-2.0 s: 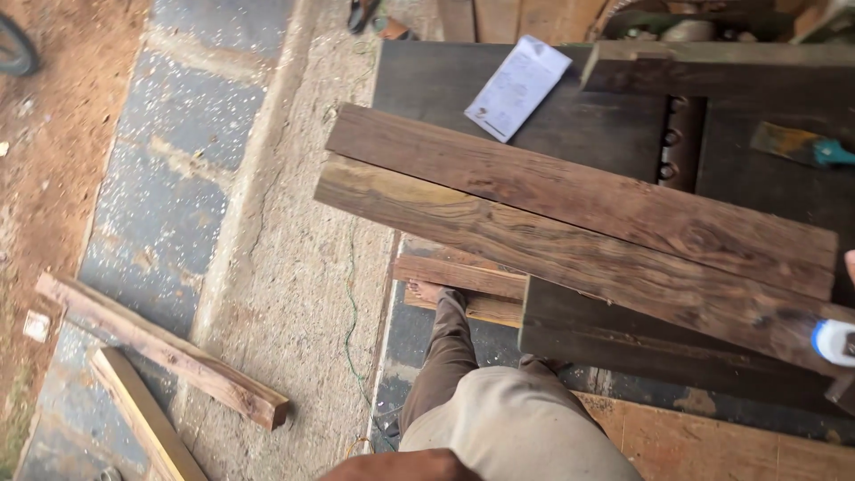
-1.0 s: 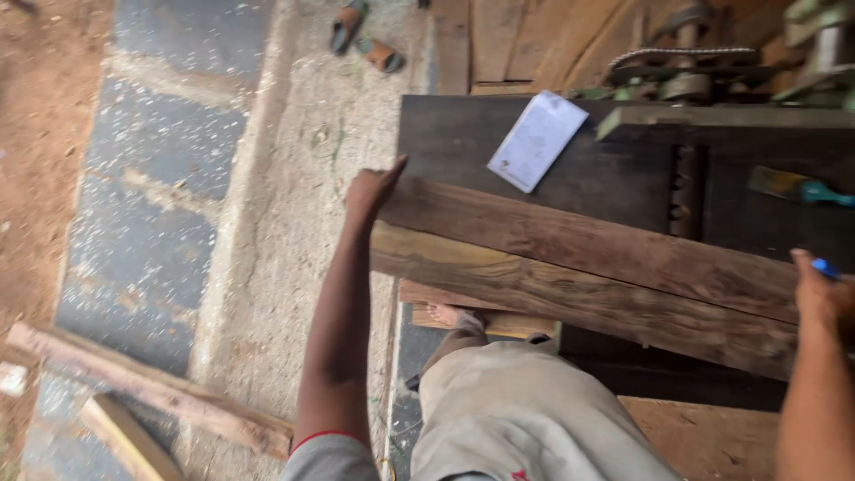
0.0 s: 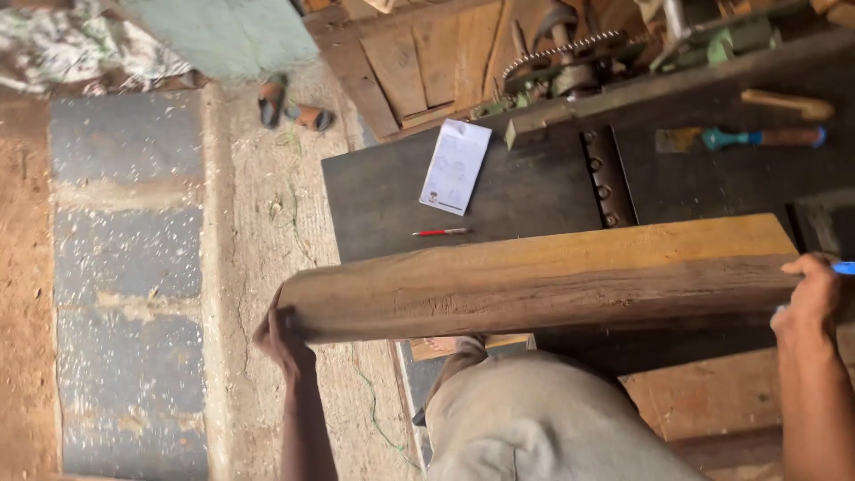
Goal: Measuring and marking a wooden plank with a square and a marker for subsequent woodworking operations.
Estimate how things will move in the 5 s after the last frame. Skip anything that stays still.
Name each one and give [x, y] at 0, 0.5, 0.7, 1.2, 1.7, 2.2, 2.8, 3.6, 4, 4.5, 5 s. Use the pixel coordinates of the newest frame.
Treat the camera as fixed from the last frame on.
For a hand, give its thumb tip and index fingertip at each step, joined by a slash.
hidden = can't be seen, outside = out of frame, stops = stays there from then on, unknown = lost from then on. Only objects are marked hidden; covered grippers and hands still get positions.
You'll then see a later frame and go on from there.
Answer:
wooden plank with one yellow-streaked face: [541, 281] [541, 295] [586, 301] [580, 297] [559, 273] stops
blue and white marker: [843, 269] [829, 304] outside outside outside outside outside outside outside [819, 343] [721, 287]
dark metal try square: outside outside outside outside outside outside [644, 306] [641, 269] [643, 271] [643, 260] [637, 259]
left hand: [285, 310]/[281, 291] [289, 313]/[281, 291] [278, 301]/[273, 275] [253, 304]/[250, 284] [418, 269]/[405, 264] outside [574, 386]/[637, 354] [596, 339]/[629, 305] [575, 334]/[632, 317] [594, 346]/[635, 315] [569, 342]/[631, 315]
right hand: [786, 270]/[803, 271] [801, 265]/[815, 283] [843, 274]/outside [819, 256]/[854, 253] [843, 261]/outside outside outside outside [854, 434]/[813, 399] [757, 340]/[736, 334] [684, 308]/[679, 302]

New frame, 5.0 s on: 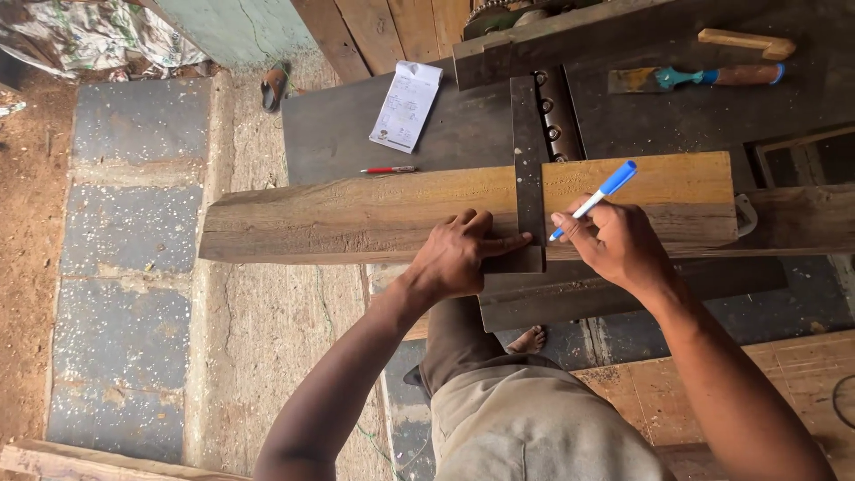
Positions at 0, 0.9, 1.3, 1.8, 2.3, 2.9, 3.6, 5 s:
blue and white marker: [592, 202] [571, 153] [675, 284] [695, 229] [634, 188] [639, 188] [636, 188] [618, 178]
dark metal try square: [529, 187] [526, 185] [524, 180] [569, 165] [570, 167] [572, 164] [567, 162] [442, 231]
left hand: [480, 268]/[528, 239] [503, 279]/[528, 242] [486, 267]/[524, 237] [511, 248]/[562, 214] [517, 244]/[563, 214] [513, 242]/[565, 216] [514, 243]/[564, 214] [455, 312]/[446, 291]
right hand: [559, 220]/[565, 223] [540, 154]/[547, 164] [622, 271]/[619, 278] [641, 223]/[638, 219] [592, 202]/[598, 209] [596, 201]/[602, 208] [592, 202]/[598, 209] [589, 188]/[598, 186]

